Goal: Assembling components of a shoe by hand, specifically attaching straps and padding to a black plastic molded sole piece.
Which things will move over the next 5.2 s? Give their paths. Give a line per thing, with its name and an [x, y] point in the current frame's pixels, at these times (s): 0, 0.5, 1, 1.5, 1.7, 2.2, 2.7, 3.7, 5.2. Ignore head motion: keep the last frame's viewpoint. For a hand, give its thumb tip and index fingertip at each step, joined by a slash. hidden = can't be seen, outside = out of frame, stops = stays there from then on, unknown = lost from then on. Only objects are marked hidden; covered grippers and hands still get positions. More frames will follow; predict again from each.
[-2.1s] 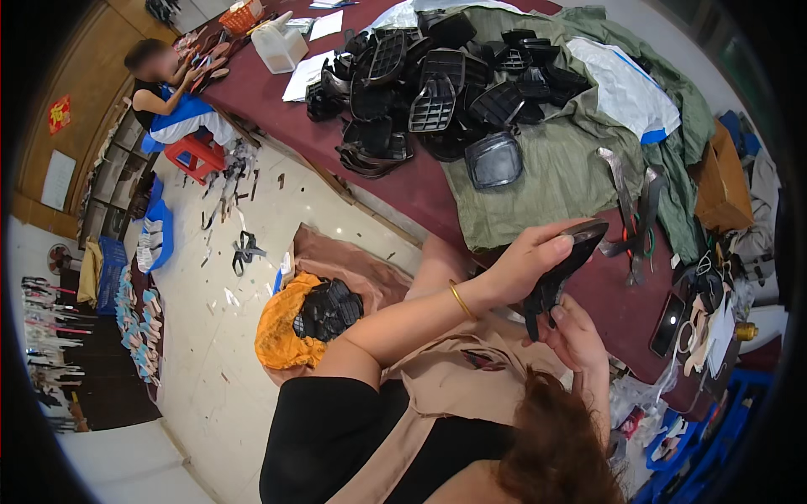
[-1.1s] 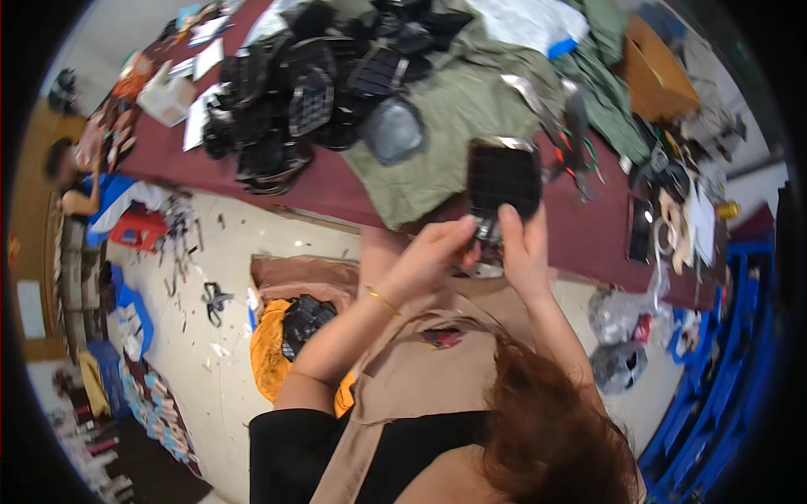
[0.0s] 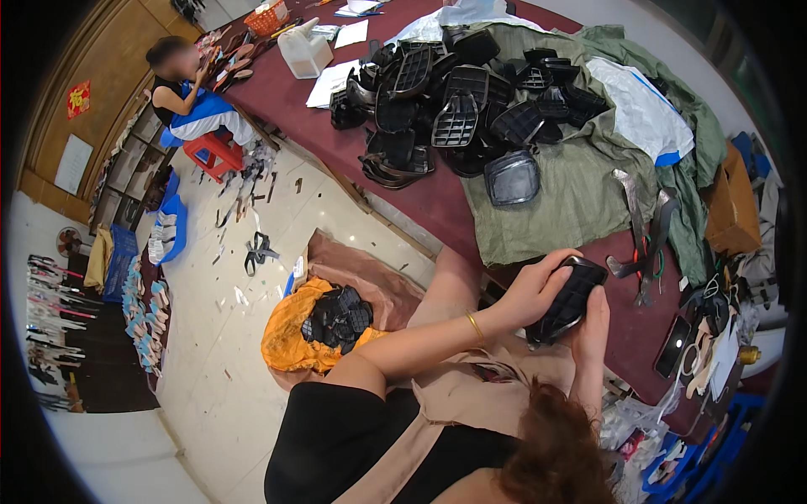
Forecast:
black plastic sole with wrapped edge: [567, 300] [559, 310] [547, 329] [557, 311] [566, 296] [465, 68] [470, 92] stops
dark brown leather strip: [656, 237] [656, 237] [656, 237] [656, 237] [656, 237] [656, 237] [649, 257] [599, 302] [656, 335]
brown leather strip with grey backing: hidden hidden hidden hidden hidden hidden hidden [558, 293] [650, 239]
left hand: [564, 270]/[575, 256] [564, 279]/[575, 269] [564, 293]/[572, 283] [570, 273]/[567, 275] [538, 301]/[522, 314] [443, 84]/[437, 113] [438, 193]/[429, 224] [556, 312]/[578, 284] [656, 323]/[656, 329]
right hand: [598, 288]/[581, 274] [606, 280]/[592, 275] [577, 293]/[574, 296] [595, 286]/[586, 294] [604, 281]/[599, 290] [606, 305]/[608, 283] [643, 269]/[641, 276] [567, 301]/[567, 303] [692, 291]/[698, 287]

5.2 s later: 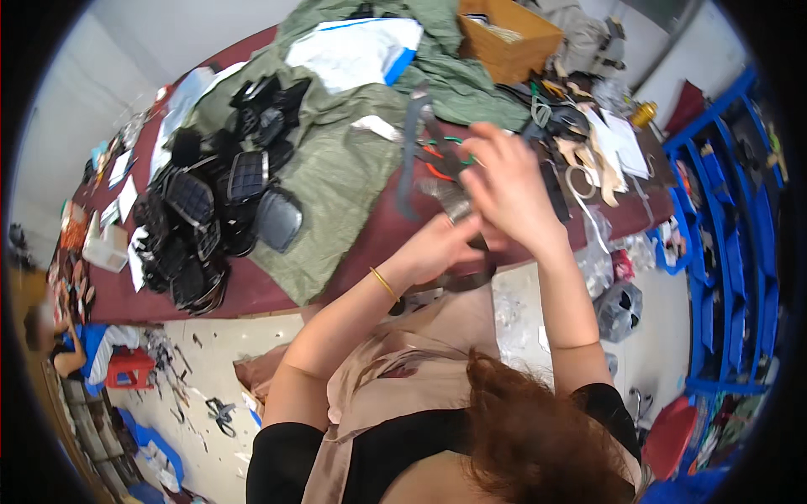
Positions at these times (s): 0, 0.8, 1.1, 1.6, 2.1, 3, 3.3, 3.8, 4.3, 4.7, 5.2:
black plastic sole piece: hidden [273, 116] [258, 114] [365, 229] [362, 257] [380, 289] [386, 307] [423, 362] [405, 226] [393, 256] [383, 286]
dark brown leather strip: [464, 239] [584, 201] [554, 210] [360, 304] [377, 300] [389, 315] [396, 323] [414, 367] [381, 306] [339, 285] [345, 288]
left hand: [478, 213]/[493, 211] [284, 139]/[279, 119] [244, 123]/[232, 113] [363, 242]/[362, 228] [357, 270]/[350, 254] [368, 305]/[378, 263] [369, 335]/[384, 272] [382, 393]/[393, 355] [372, 292]/[351, 277] [302, 257]/[309, 239] [333, 241]/[332, 227]
right hand: [478, 158]/[482, 147] [589, 197]/[573, 189] [592, 185]/[584, 180] [381, 302]/[387, 279] [398, 296]/[416, 291] [410, 294]/[418, 276] [418, 285]/[421, 269] [418, 238]/[420, 230] [409, 237]/[434, 182] [399, 257]/[405, 216] [391, 286]/[389, 235]

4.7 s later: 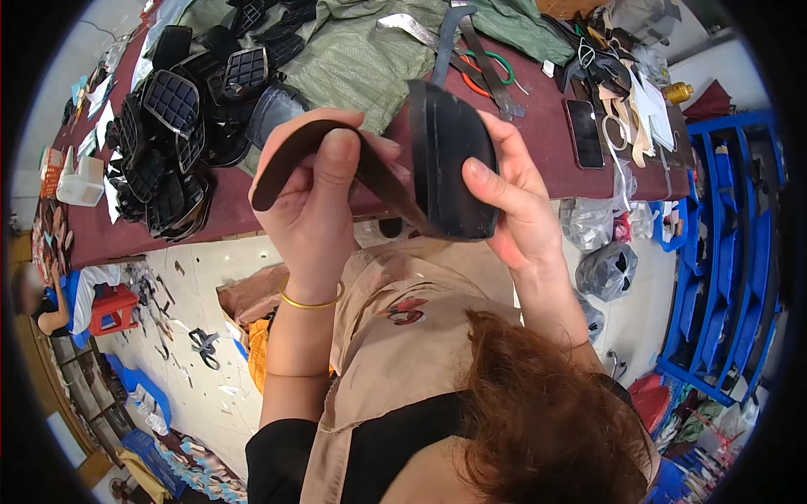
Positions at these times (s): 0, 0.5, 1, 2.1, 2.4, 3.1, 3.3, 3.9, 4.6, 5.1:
black plastic sole piece: [453, 161] [439, 197] [432, 183] [454, 178] [400, 268] [452, 161] [441, 178] [426, 205] [432, 217] [418, 215]
dark brown leather strip: [391, 189] [399, 194] [384, 174] [412, 160] [376, 284] [486, 151] [473, 173] [457, 211] [462, 218] [451, 214]
left hand: [345, 141]/[354, 118] [387, 126]/[387, 108] [372, 131]/[407, 121] [407, 183]/[420, 117] [386, 113]/[455, 125] [474, 215]/[425, 129] [467, 209]/[422, 124] [446, 226]/[422, 140] [411, 173]/[431, 168] [412, 187]/[419, 177]
right hand: [468, 162]/[468, 115] [456, 198]/[448, 134] [454, 223]/[461, 136] [495, 96]/[448, 105] [473, 199]/[457, 170] [519, 122]/[459, 120] [510, 136]/[441, 138] [466, 173]/[446, 193] [454, 176]/[471, 155] [437, 177]/[447, 169]

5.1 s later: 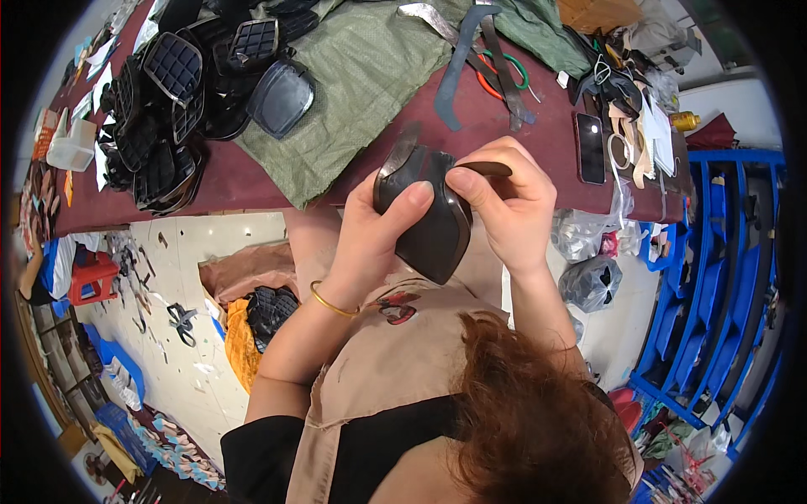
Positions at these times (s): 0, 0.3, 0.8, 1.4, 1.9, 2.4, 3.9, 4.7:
black plastic sole piece: [426, 214] [425, 222] [434, 192] [399, 174] [389, 162] [376, 180] [446, 196] [450, 228]
dark brown leather strip: [460, 217] [455, 219] [415, 157] [383, 124] [369, 111] [379, 167] [455, 147] [477, 228]
left hand: [425, 185]/[430, 175] [440, 216]/[435, 192] [357, 138]/[412, 156] [302, 139]/[415, 133] [297, 129]/[409, 115] [301, 133]/[352, 149] [437, 167]/[443, 144] [454, 182]/[458, 157]
right hand: [450, 177]/[461, 170] [446, 177]/[454, 150] [463, 158]/[453, 168] [429, 202]/[417, 234] [429, 204]/[412, 214] [399, 204]/[415, 188] [480, 163]/[455, 148] [461, 173]/[449, 184]

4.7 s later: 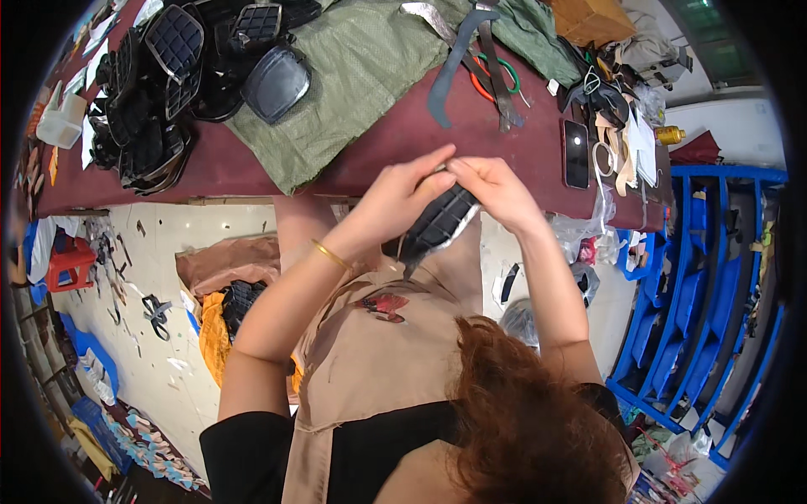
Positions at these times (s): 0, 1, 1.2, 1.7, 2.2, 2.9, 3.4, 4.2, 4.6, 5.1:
black plastic sole piece: [439, 222] [473, 132] [451, 103] hidden hidden hidden hidden hidden hidden hidden
black plastic sole piece: [275, 83] [275, 83] [275, 83] [275, 83] [275, 83] [288, 84] [336, 80] [400, 84] [398, 130] [406, 132]
dark brown leather strip: [465, 223] [474, 91] [466, 59] hidden hidden hidden hidden hidden hidden hidden
brown leather strip with grey backing: [451, 63] [451, 63] [451, 63] [452, 64] [471, 120] [542, 177] [278, 279] [262, 222] [407, 189] [416, 184]
left hand: [445, 176]/[449, 153] [449, 172]/[446, 192] [404, 137]/[410, 164] outside [484, 62]/[498, 77] [311, 117]/[289, 90] [326, 101]/[353, 101] [389, 84]/[386, 67] [378, 124]/[380, 122] [387, 132]/[387, 123]
right hand: [452, 168]/[439, 179] [493, 151]/[486, 150] [466, 142]/[460, 130] [448, 75]/[460, 79] [478, 178]/[485, 174] [593, 152]/[578, 143] [291, 291]/[215, 283] [228, 272]/[224, 247] [431, 187]/[457, 164] [441, 177]/[470, 161]

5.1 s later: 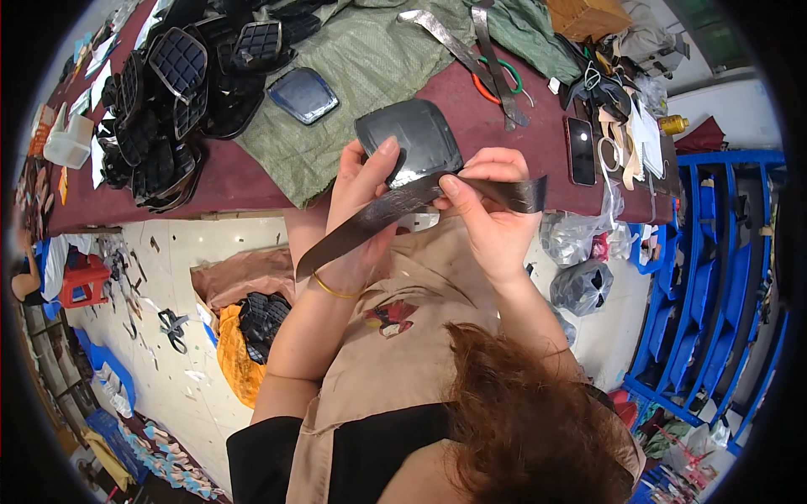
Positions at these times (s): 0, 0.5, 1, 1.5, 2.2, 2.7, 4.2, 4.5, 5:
black plastic sole piece: [409, 144] [410, 147] [405, 150] [426, 202] [443, 229] [455, 221] [442, 148] [417, 170] [405, 181]
brown leather strip with grey backing: [422, 193] [433, 194] [429, 173] [460, 217] [484, 238] [490, 230] [368, 182] [360, 180] [362, 178]
left hand: [391, 143]/[390, 135] [393, 155]/[407, 137] [393, 153]/[407, 139] [408, 215]/[418, 171] [411, 254]/[432, 181] [418, 263]/[428, 179] [310, 145]/[332, 135] [335, 125]/[342, 107] [346, 123]/[352, 116]
right hand: [446, 185]/[473, 167] [458, 178]/[466, 167] [438, 167]/[446, 155] [468, 189]/[471, 177] [483, 197]/[486, 182] [471, 160]/[472, 151] [461, 140]/[449, 119] [432, 156]/[423, 127] [419, 170]/[410, 134]

